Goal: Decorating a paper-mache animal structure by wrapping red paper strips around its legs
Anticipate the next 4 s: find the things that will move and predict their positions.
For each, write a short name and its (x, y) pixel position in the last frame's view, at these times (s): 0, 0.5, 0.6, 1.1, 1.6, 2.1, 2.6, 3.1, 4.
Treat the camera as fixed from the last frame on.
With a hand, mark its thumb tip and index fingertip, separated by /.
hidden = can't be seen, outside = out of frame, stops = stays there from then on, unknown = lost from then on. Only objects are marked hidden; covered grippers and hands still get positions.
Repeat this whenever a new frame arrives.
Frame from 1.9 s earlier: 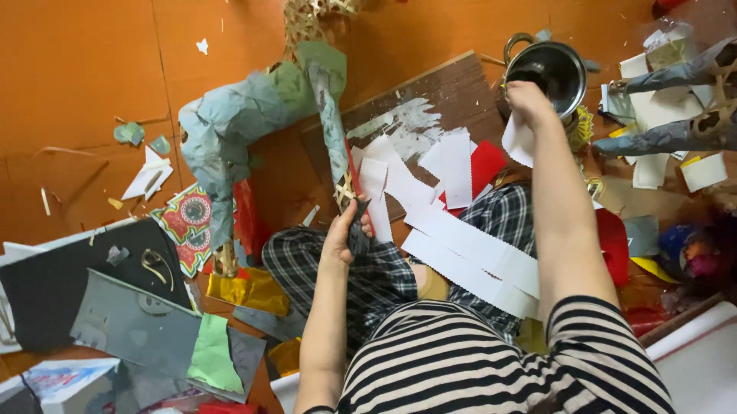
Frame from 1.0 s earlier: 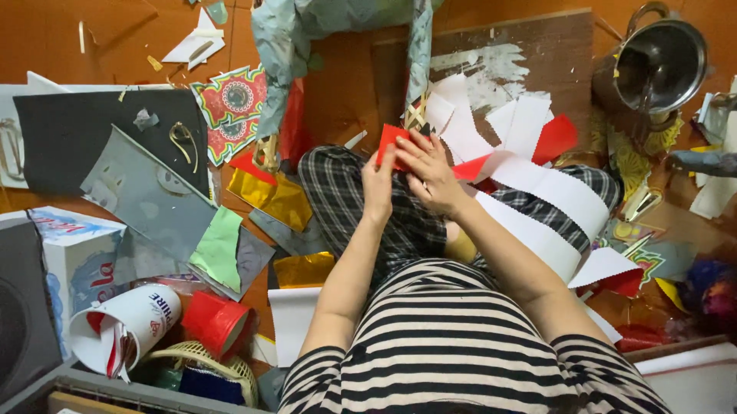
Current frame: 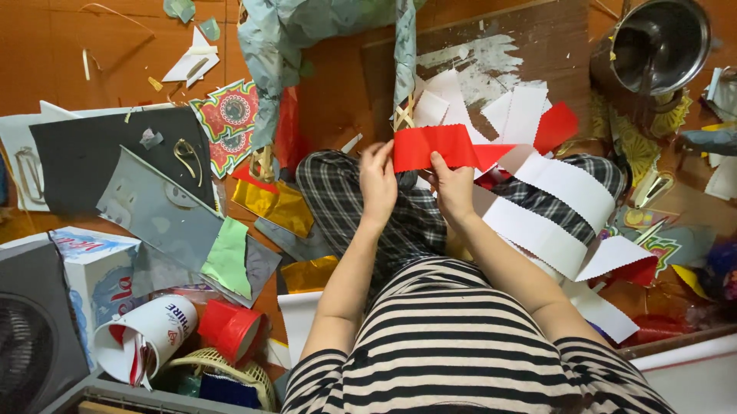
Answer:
red paper strip with white back: (484, 156) (477, 150) (478, 148) (468, 164) (387, 66) (425, 89) (496, 107) (403, 154) (466, 102)
left hand: (391, 158)/(393, 139) (425, 158)/(403, 139) (427, 159)/(404, 138) (424, 152)/(387, 128) (438, 85)/(437, 56) (418, 137)/(398, 125) (423, 141)/(402, 127) (391, 128)/(345, 109) (418, 125)/(391, 104)
right hand: (432, 152)/(438, 148) (442, 155)/(432, 165) (416, 141)/(408, 142) (405, 120)/(401, 128) (392, 147)/(422, 116) (452, 118)/(442, 115) (444, 140)/(447, 131) (385, 123)/(395, 119) (539, 81)/(545, 90)

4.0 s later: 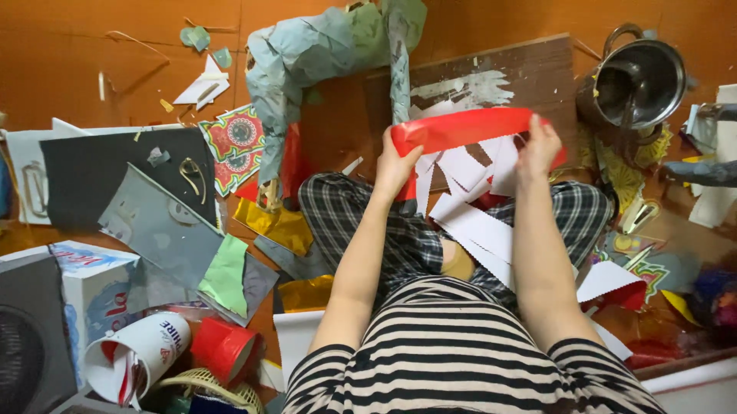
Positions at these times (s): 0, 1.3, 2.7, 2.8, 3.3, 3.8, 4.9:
paper-mache animal figure: (332, 46) (334, 46) (338, 66) (339, 65) (341, 59) (345, 70) (358, 67)
red paper strip with white back: (466, 127) (459, 91) (409, 198) (409, 194) (408, 181) (412, 176) (415, 175)
glue brush: (628, 115) (628, 115) (628, 115) (628, 115) (628, 115) (628, 115) (627, 142)
left hand: (420, 146)/(395, 127) (455, 127)/(452, 89) (429, 101)/(413, 51) (436, 112)/(406, 60) (420, 123)/(405, 111) (402, 102)/(384, 109) (409, 95)/(406, 91)
right hand: (534, 109)/(541, 118) (422, 118)/(428, 119) (402, 138)/(416, 112) (416, 123)/(420, 141) (448, 112)/(470, 102) (402, 105)/(406, 89) (609, 173)/(610, 150)

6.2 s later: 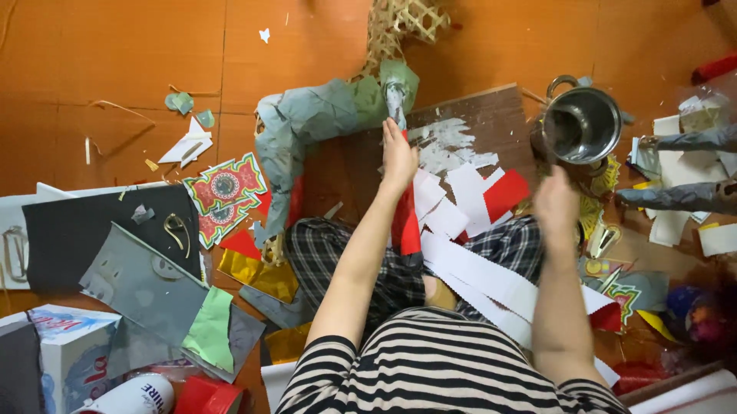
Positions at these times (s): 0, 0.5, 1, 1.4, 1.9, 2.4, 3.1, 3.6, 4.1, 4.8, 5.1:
paper-mache animal figure: (334, 108) (348, 100) (358, 122) (374, 136) (442, 162) (478, 177) (407, 179) (491, 131) (548, 132) (547, 145) (373, 191)
red paper strip with white back: (409, 213) (408, 205) (412, 203) (420, 204) (452, 182) (553, 192) (707, 185) stops
left hand: (417, 152)/(389, 119) (411, 147)/(412, 103) (416, 149)/(405, 143) (401, 169)/(370, 136) (257, 210)/(261, 212) (385, 206)/(392, 191) (373, 235)/(371, 228) (374, 231)/(371, 220) (384, 223)/(384, 216) (387, 233)/(385, 224) (327, 218)/(324, 209)
right hand: (547, 180)/(551, 170) (480, 176)/(487, 172) (398, 237)/(400, 226) (400, 228)/(411, 210) (411, 218)/(417, 196) (567, 198)/(565, 173) (463, 255)/(453, 243) outside (501, 323)/(500, 319) (475, 246)/(481, 246) (546, 212)/(550, 215)

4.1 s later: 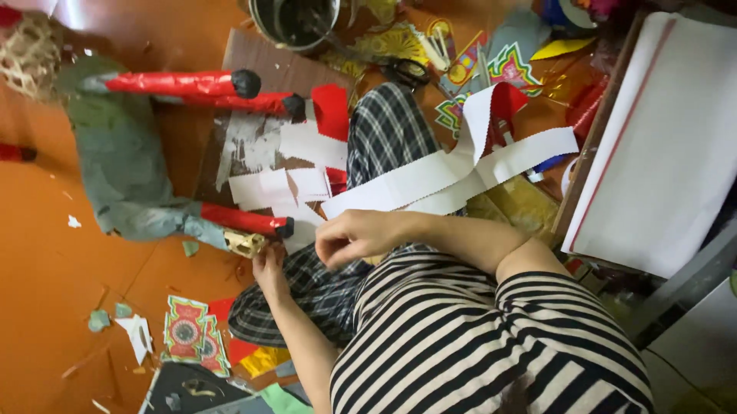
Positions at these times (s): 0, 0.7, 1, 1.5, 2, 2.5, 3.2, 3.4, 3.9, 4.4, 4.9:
paper-mache animal figure: (115, 149) (106, 176) (47, 383) stops
black paper sheet: hidden hidden hidden hidden hidden hidden (255, 372) (260, 321) (274, 304) (290, 268) (282, 219)
second black paper sheet: hidden hidden hidden hidden hidden hidden hidden hidden hidden (268, 396) outside
left hand: (267, 246)/(264, 239) (275, 251)/(270, 245) (224, 298)/(219, 293) (235, 350)/(239, 354) (326, 409)/(323, 412) (346, 381)/(339, 397) (254, 405)/(253, 407) (257, 356)/(257, 356) (281, 308)/(269, 311) (274, 402)/(267, 410) (299, 326)/(296, 324)
right hand: (332, 271)/(332, 266) (318, 193)/(324, 186) (334, 100)/(341, 97) (389, 41)/(383, 48) (373, 54)/(381, 38) (337, 83)/(346, 68) (291, 234)/(295, 235) (279, 293)/(263, 289) (295, 284)/(296, 274) (292, 251)/(293, 239) (285, 206)/(281, 191)

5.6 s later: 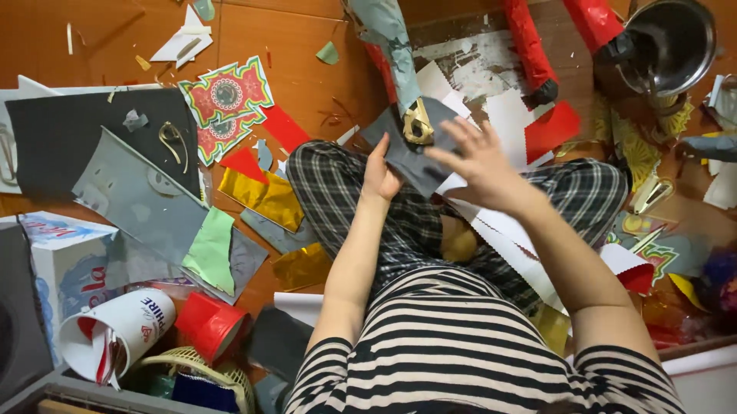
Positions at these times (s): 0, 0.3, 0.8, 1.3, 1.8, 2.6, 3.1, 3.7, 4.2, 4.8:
paper-mache animal figure: (382, 25) (393, 29) (387, 23) (374, 18) (379, 18) (390, 14) outside outside outside outside
long red paper strip with white back: (524, 255) (524, 255) (524, 255) (524, 255) (524, 255) (524, 255) (527, 257) (708, 110) (618, 100) (652, 150)
black paper sheet: (417, 149) (418, 117) (414, 120) (417, 135) (429, 131) (414, 144) (409, 141) (405, 141) (404, 146) (417, 139)
left hand: (387, 129)/(406, 127) (379, 121)/(417, 124) (404, 110)/(403, 111) (418, 101)/(396, 91) (429, 116)/(406, 99) (431, 114)/(406, 98) (424, 122)/(404, 110) (420, 122)/(404, 113) (418, 119)/(402, 114) (422, 105)/(409, 99)
right hand: (446, 188)/(426, 151) (429, 102)/(432, 104) (417, 102)/(424, 102) (410, 107)/(416, 115) (429, 143)/(432, 145) (424, 133)/(418, 128) (476, 198)/(481, 176) (725, 42)/(732, 45) (612, 48)/(608, 57) (486, 121)/(510, 82)

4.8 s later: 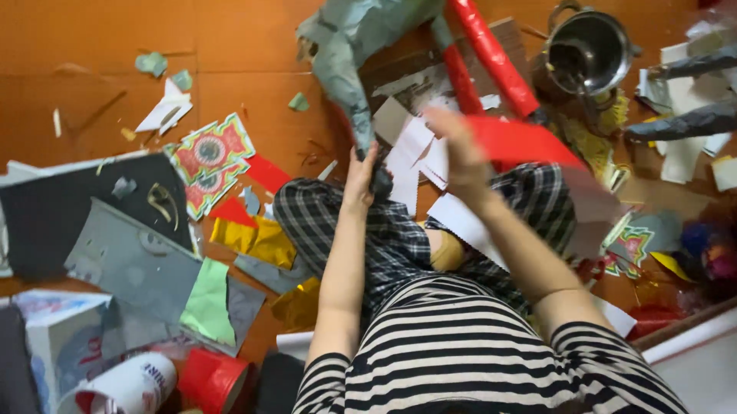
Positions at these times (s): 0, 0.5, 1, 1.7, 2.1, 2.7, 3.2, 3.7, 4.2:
paper-mache animal figure: (374, 23) (365, 34) (368, 12) (352, 17) (334, 62) (334, 62) (336, 68) (342, 54) (341, 65)
red paper strip with white back: (493, 55) (493, 55) (480, 49) (449, 69) stops
long red paper strip with white back: hidden (488, 204) (464, 160) (450, 171) (408, 179) (431, 161) (429, 159) (420, 166) (392, 155)
black paper sheet: (378, 175) (368, 164) (358, 154) (358, 154) (358, 154) (358, 154) hidden hidden hidden
left hand: (375, 145)/(365, 142) (350, 169)/(350, 172) (344, 172)/(344, 176) (345, 169)/(345, 171) (343, 165)/(348, 175) (344, 172)/(347, 176) (387, 164)/(351, 148) (357, 157)/(355, 149) (385, 165)/(356, 151)
right hand: (418, 150)/(428, 116) (371, 185)/(356, 159) (476, 76)/(471, 76) (350, 107)/(338, 87) (391, 183)/(386, 210) (388, 167)/(394, 161) (384, 169)/(393, 166) (360, 158)/(373, 138) (376, 171)/(376, 143)

